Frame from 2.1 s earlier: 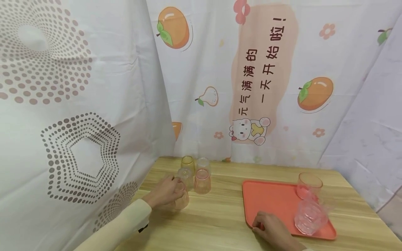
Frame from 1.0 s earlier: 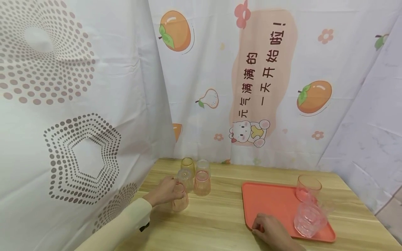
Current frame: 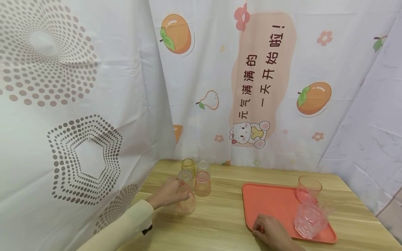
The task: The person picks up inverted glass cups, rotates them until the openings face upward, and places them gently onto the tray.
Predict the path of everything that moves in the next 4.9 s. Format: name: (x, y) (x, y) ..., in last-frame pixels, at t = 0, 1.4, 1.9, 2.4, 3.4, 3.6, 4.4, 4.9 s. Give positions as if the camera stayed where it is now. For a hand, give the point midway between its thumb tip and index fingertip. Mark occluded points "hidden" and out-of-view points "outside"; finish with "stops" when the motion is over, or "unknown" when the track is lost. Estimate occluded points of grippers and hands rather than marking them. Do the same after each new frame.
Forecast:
pink glass cup: (186, 201) (202, 204) (205, 203) (209, 204) (220, 206) (221, 206) (229, 206) (233, 207)
left hand: (186, 194) (200, 198) (204, 196) (207, 197) (217, 201) (219, 201) (226, 205) (227, 206)
right hand: (253, 236) (253, 236) (253, 237) (253, 237) (251, 235) (249, 233) (245, 223) (247, 215)

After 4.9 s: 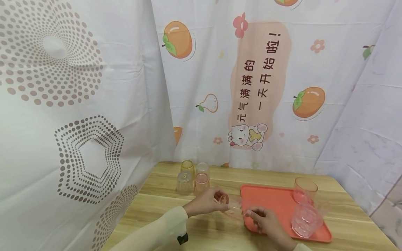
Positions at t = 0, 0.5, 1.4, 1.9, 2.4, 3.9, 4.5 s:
pink glass cup: (232, 206) (237, 205) (254, 194) (267, 191) (277, 194) (289, 199) (289, 199)
left hand: (226, 205) (227, 210) (235, 223) (240, 224) stops
right hand: (246, 214) (248, 211) (262, 199) (273, 197) (283, 199) (292, 204) (281, 202)

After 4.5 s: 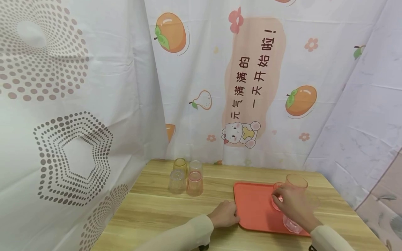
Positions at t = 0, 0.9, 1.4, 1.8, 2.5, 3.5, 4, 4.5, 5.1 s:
right hand: (274, 200) (258, 215) (253, 225) (250, 229) (248, 233) stops

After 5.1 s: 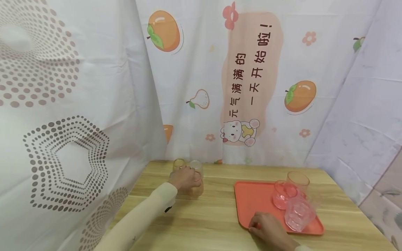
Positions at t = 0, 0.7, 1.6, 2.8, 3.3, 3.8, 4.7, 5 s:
pink glass cup: (196, 185) (196, 184) (198, 188) (204, 194) (207, 198) (211, 201) (223, 203) (226, 204)
left hand: (194, 182) (191, 181) (199, 185) (205, 187) (207, 190) (210, 194) (221, 200) (222, 201)
right hand: (249, 233) (248, 233) (249, 234) (249, 235) (249, 235) (249, 235) (246, 231) (242, 228)

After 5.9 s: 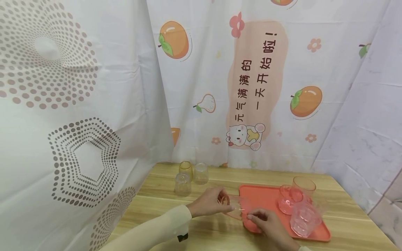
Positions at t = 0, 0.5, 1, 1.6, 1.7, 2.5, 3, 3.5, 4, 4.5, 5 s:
pink glass cup: (236, 206) (239, 207) (246, 203) (255, 198) (256, 197) (261, 194) (263, 193) (264, 191) (266, 189) (269, 187) (271, 187)
left hand: (229, 206) (230, 209) (230, 215) (237, 225) (238, 226) (241, 227) stops
right hand: (248, 218) (250, 217) (255, 212) (263, 206) (264, 205) (266, 199) (268, 197) (267, 194) (268, 192) (274, 190) (276, 191)

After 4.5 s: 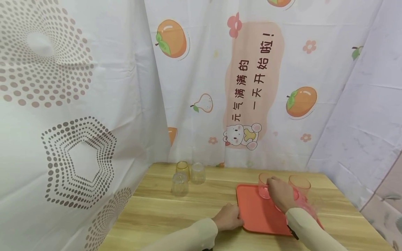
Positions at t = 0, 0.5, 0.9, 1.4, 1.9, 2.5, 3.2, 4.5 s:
left hand: (240, 226) (240, 226) (239, 226) (239, 225) (239, 226) (236, 224) (223, 209) (188, 176)
right hand: (271, 189) (273, 190) (267, 189) (262, 200) (256, 214) (249, 231) (249, 236) (249, 235)

